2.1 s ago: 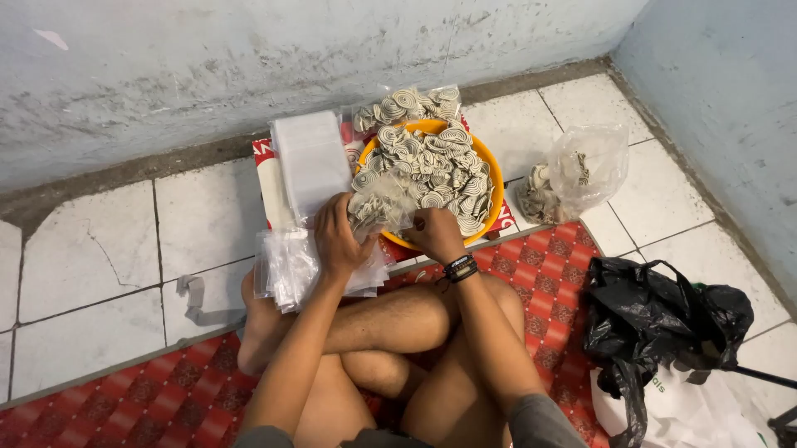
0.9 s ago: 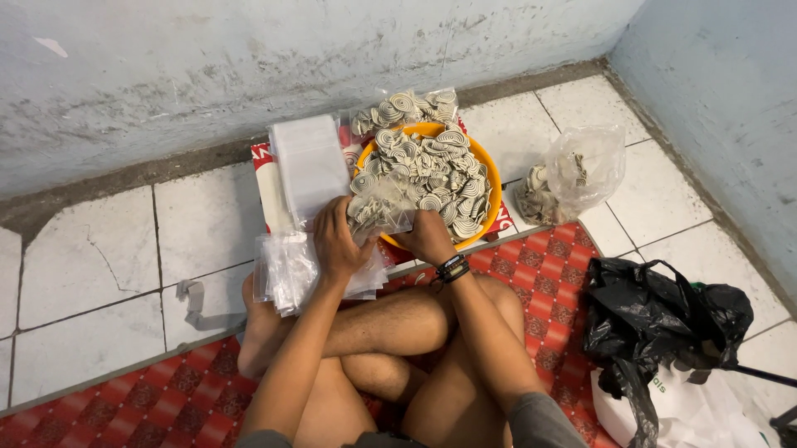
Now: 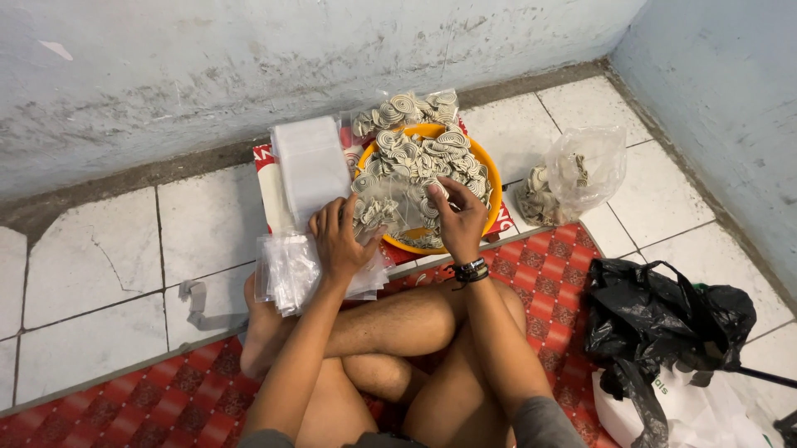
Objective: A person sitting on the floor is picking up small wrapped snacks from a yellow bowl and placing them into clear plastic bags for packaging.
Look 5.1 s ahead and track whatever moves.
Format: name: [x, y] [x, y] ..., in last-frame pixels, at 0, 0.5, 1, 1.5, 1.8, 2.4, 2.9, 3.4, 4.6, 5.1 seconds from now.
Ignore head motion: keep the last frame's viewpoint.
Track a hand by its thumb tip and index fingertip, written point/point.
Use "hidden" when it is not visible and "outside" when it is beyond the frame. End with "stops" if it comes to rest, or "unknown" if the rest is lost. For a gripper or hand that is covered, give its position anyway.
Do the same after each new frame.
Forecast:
right hand: [430, 188]/[438, 178] [417, 194]/[429, 173] [418, 208]/[420, 201] [400, 235]/[411, 225] [401, 228]/[410, 222] [425, 225]/[421, 202] [397, 236]/[409, 222] [395, 233]/[408, 228] [401, 233]/[397, 228] [419, 224]/[423, 220]

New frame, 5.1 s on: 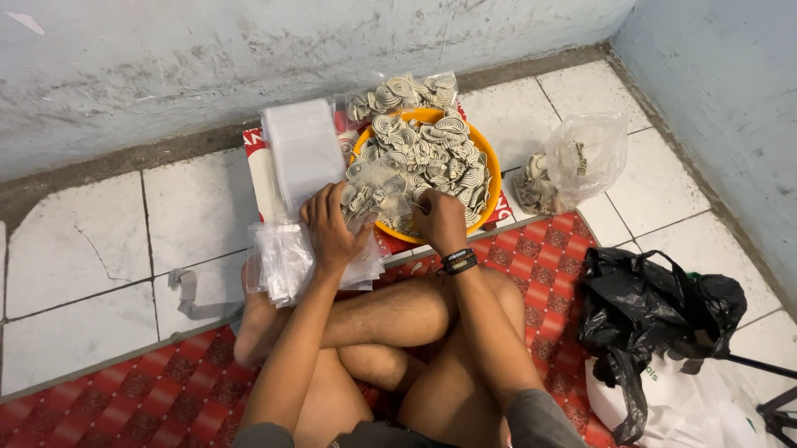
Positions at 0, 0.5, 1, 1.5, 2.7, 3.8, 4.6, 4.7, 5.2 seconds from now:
right hand: [417, 212]/[421, 208] [401, 222]/[413, 221] [392, 221]/[416, 228] [393, 217]/[416, 225] [390, 223]/[408, 229] [384, 221]/[399, 220] [385, 218]/[408, 210] [387, 219]/[407, 210] [392, 224]/[410, 211]

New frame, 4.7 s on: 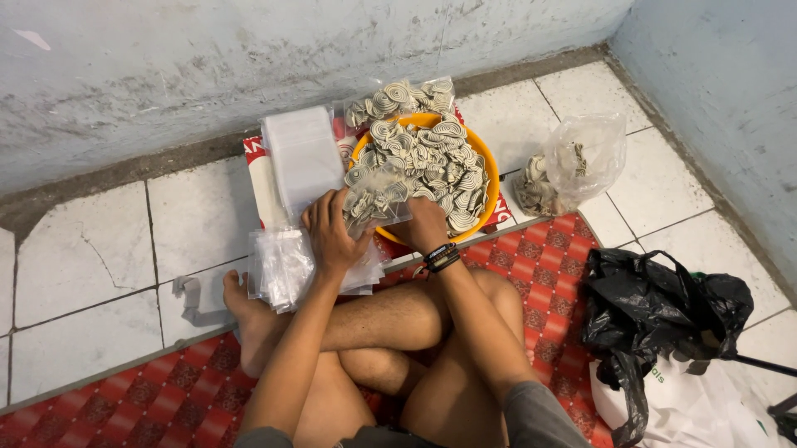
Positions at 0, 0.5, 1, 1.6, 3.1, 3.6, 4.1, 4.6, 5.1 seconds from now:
right hand: [385, 224]/[406, 214] [391, 229]/[408, 216] [405, 224]/[410, 213] [421, 195]/[426, 187] [417, 181]/[407, 183] [410, 189]/[393, 183] [415, 191]/[399, 189] [419, 194]/[389, 194] [409, 198]/[375, 200]

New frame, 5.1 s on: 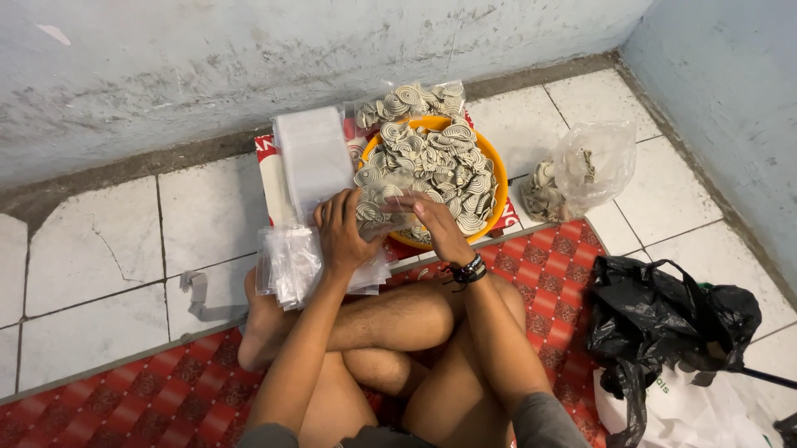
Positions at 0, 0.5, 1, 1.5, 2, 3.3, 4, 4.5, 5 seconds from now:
right hand: [420, 200]/[386, 201] [423, 196]/[405, 188] [419, 197]/[403, 197] [411, 205]/[396, 198] [408, 213]/[389, 216] [434, 212]/[438, 200] [444, 223]/[444, 199] [433, 228]/[436, 197] [446, 215]/[443, 199]

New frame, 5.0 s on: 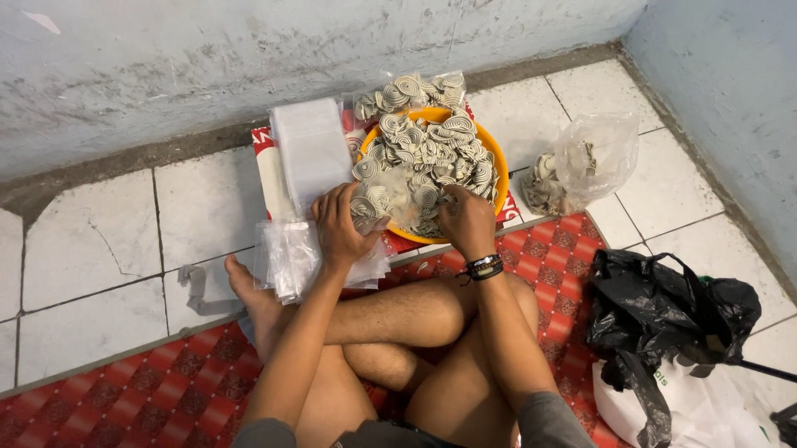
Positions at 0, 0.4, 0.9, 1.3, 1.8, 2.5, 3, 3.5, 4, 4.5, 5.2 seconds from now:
right hand: [448, 208]/[445, 192] [446, 201]/[443, 194] [429, 215]/[430, 211] [430, 226]/[430, 223] [424, 228]/[429, 228] [414, 218]/[414, 219] [422, 209]/[421, 209] [438, 193]/[439, 194] [424, 189]/[424, 186] [419, 187]/[398, 187] [403, 195]/[404, 232]

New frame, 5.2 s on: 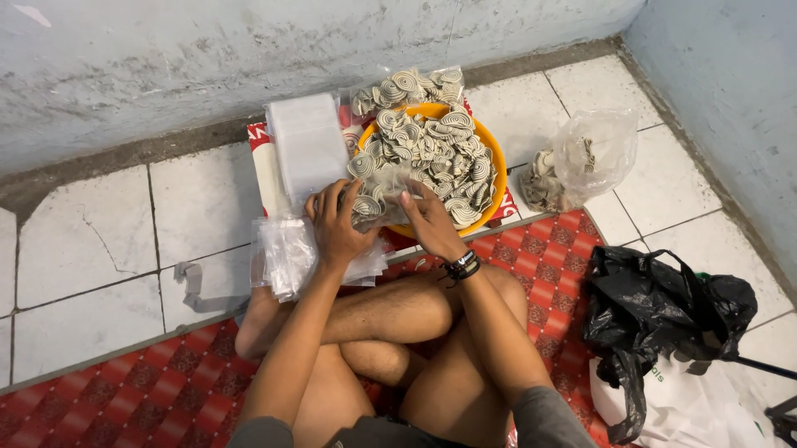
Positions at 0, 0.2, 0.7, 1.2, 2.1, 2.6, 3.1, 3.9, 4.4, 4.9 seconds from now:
left hand: [386, 211]/[361, 179] [392, 214]/[362, 182] [394, 217]/[364, 182] [399, 221]/[363, 182] [395, 215]/[360, 181] stops
right hand: [399, 192]/[400, 229] [396, 197]/[405, 232] [409, 191]/[393, 192] [398, 202]/[387, 211] [444, 172]/[419, 177] [418, 209]/[417, 187] [412, 222]/[415, 200] [435, 207]/[433, 199] [430, 211]/[433, 206] [414, 209]/[414, 202]

